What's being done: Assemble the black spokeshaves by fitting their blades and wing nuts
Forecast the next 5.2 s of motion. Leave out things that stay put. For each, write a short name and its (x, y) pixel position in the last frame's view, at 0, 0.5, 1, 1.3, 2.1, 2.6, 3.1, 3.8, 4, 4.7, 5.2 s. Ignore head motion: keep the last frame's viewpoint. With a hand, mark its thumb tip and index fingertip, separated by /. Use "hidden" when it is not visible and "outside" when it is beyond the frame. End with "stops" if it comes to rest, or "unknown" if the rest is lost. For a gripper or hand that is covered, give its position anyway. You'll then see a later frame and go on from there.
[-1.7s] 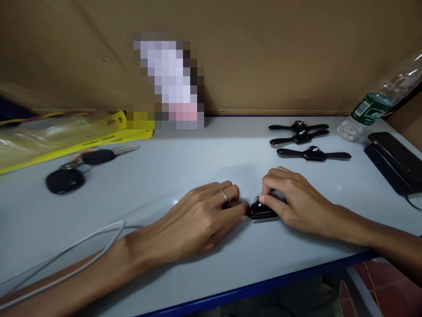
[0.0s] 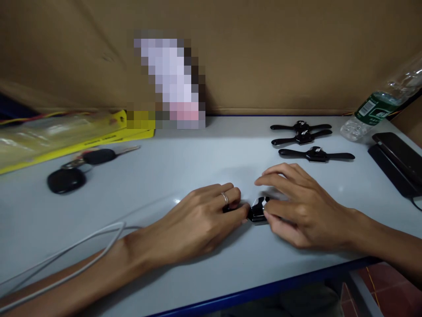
left hand: (239, 211)/(245, 215) (239, 211)/(244, 215) (240, 210)/(250, 201) (244, 213)/(255, 199) (244, 212)/(247, 197) (241, 210)/(246, 200) (243, 212)/(249, 199) (245, 212)/(251, 196) (242, 210)/(250, 198) (242, 211)/(249, 199) (243, 210)/(247, 204)
right hand: (266, 207)/(270, 215) (268, 203)/(269, 209) (279, 210)/(269, 201) (281, 211)/(268, 204) (286, 202)/(282, 208) (283, 206)/(272, 205) (282, 207)/(272, 207) (285, 205)/(277, 208) (288, 202)/(280, 210) (271, 198)/(257, 196) (261, 204)/(259, 198)

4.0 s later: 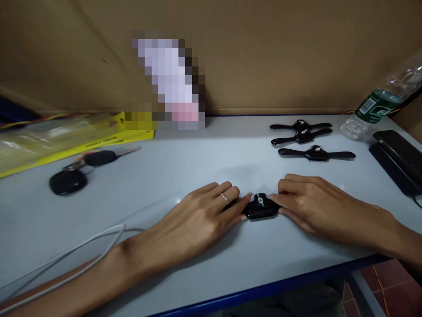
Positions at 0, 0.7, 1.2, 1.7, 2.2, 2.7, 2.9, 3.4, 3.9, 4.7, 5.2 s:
black spokeshave: (261, 208) (262, 208) (260, 210) (258, 209) (262, 207) (261, 208) (261, 208) (261, 204) (269, 155) stops
black spokeshave: (301, 126) (301, 126) (301, 126) (301, 126) (301, 126) (301, 126) (301, 126) (301, 126) (299, 126) (309, 126) (251, 194)
silver wing nut: (260, 201) (260, 201) (260, 200) (259, 200) (261, 200) (261, 200) (260, 200) (261, 197) (269, 149) stops
silver wing nut: (301, 122) (301, 122) (301, 122) (301, 122) (301, 122) (301, 122) (301, 122) (301, 122) (301, 122) (313, 120) (248, 186)
left hand: (242, 211)/(250, 198) (242, 211)/(249, 199) (243, 211)/(247, 204) (243, 209)/(251, 198) (243, 211)/(251, 198) (241, 209)/(248, 200) (240, 209)/(248, 201) (241, 205)/(252, 191) (237, 196)/(252, 177) (240, 198)/(254, 180) (245, 199)/(250, 172)
right hand: (288, 202)/(281, 210) (271, 198)/(257, 196) (261, 204)/(259, 199) (255, 198)/(265, 201) (281, 178)/(289, 188) (281, 209)/(281, 208) (285, 205)/(283, 211) (284, 200)/(280, 202) (320, 130)/(313, 120) (320, 137)/(321, 142) unknown

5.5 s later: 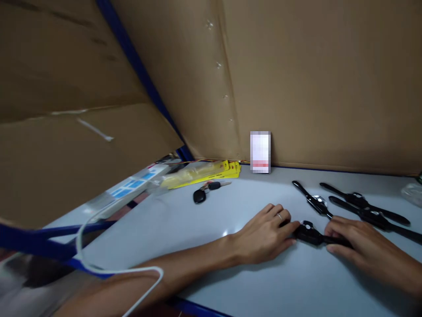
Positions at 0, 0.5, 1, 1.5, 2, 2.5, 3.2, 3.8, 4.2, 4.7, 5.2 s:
black spokeshave: (309, 234) (311, 241) (311, 246) (313, 249) (315, 252) (310, 250) (310, 251) (311, 251) stops
silver wing nut: (308, 226) (310, 234) (312, 238) (309, 240) (314, 243) (307, 239) stops
left hand: (297, 241)/(299, 226) (301, 255)/(302, 237) (293, 241)/(302, 237) (297, 248)/(303, 240) (296, 248)/(303, 242) (298, 248)/(302, 244) stops
right hand: (330, 242)/(329, 244) (311, 251)/(310, 254) (322, 238)/(310, 242) (327, 239)/(307, 242) (322, 241)/(310, 240) (319, 246)/(312, 255) (324, 247)/(310, 251) (329, 250)/(308, 251) (331, 246)/(308, 245) (327, 248)/(309, 253) (331, 244)/(309, 245)

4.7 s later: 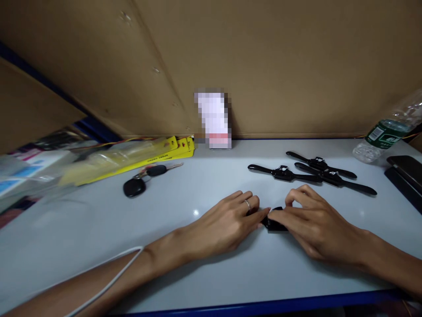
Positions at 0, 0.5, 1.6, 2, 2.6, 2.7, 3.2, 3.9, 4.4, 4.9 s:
black spokeshave: (283, 174) (283, 174) (283, 174) (282, 175) (283, 175) (283, 175) (292, 173) (264, 222) (275, 198) (278, 183)
black spokeshave: (276, 221) (277, 222) (276, 210) (273, 211) (271, 223) (272, 224) (265, 215) (242, 164) stops
silver wing nut: (284, 169) (284, 169) (284, 169) (285, 170) (285, 171) (286, 171) (294, 168) (264, 213) (276, 190) (273, 193)
silver wing nut: (272, 212) (271, 213) (285, 186) (295, 177) stops
small black cap plate: hidden hidden (276, 204) (270, 179) stops
left hand: (261, 220)/(266, 216) (260, 221)/(265, 216) (255, 210)/(259, 213) (254, 206)/(250, 216) (262, 229)/(252, 226) (265, 235)/(255, 223) (261, 218)/(242, 215) (226, 162)/(230, 163) (247, 190)/(253, 185) (260, 227)/(270, 211)
right hand: (290, 216)/(273, 224) (293, 212)/(273, 217) (291, 183)/(285, 179) (296, 177)/(292, 176) (297, 181)/(295, 180) (297, 182)/(296, 182) (299, 182)/(302, 183) (279, 225)/(283, 224) (291, 205)/(293, 203) (295, 194)/(300, 201)

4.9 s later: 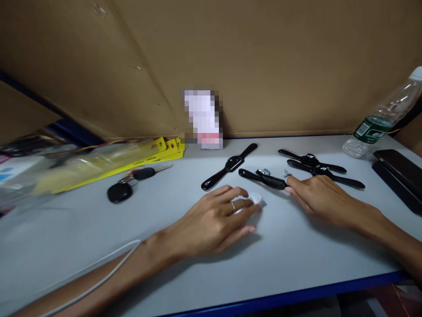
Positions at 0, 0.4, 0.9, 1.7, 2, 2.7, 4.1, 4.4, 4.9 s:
black spokeshave: (271, 180) (262, 197) (264, 211) (262, 216) (266, 216) (268, 221) (267, 225) stops
silver wing nut: (266, 190) (263, 193) (265, 206) (265, 208) (265, 209) (265, 210) (267, 212) (269, 210) (270, 210)
flat steel blade: (256, 201) (252, 178) stops
left hand: (253, 225)/(263, 209) (248, 205)/(254, 186) (258, 221)/(243, 219) (260, 226)/(249, 231) (257, 223)/(244, 228) (257, 225)/(242, 230) stops
right hand: (287, 191)/(292, 197) (288, 198)/(285, 205) (266, 209)/(276, 204) (267, 206)/(269, 208) (280, 212)/(269, 221) (284, 205)/(270, 217) (261, 216)/(265, 221) (262, 216)/(268, 224) (263, 214)/(264, 223)

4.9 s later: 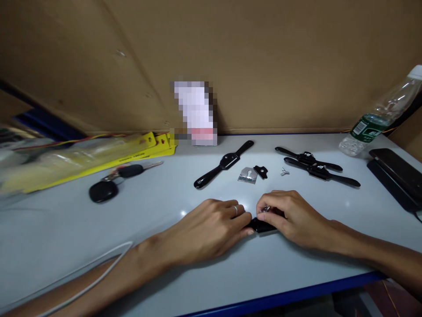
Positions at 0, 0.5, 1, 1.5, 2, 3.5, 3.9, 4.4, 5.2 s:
black spokeshave: (264, 224) (257, 187) (253, 183) (253, 184) (251, 187) stops
black spokeshave: (319, 172) (318, 172) (318, 172) (317, 176) (334, 189) (270, 208) stops
silver wing nut: (266, 209) hidden hidden hidden hidden (229, 180) stops
flat steel blade: hidden hidden (251, 182) (251, 183) (246, 171) (237, 166) stops
small black cap plate: hidden (257, 183) (257, 171) stops
left hand: (254, 228)/(239, 230) (242, 200)/(229, 216) (239, 196)/(228, 199) (241, 198)/(257, 184) (239, 187)/(246, 167) (252, 228)/(247, 228) (250, 226)/(245, 229) stops
right hand: (260, 213)/(260, 222) (315, 161)/(320, 166) (317, 166)/(320, 169) (316, 169)/(317, 172) (332, 181)/(334, 186) (286, 206)/(277, 208) (288, 208)/(274, 212) (291, 206)/(277, 209) (297, 205)/(278, 209)

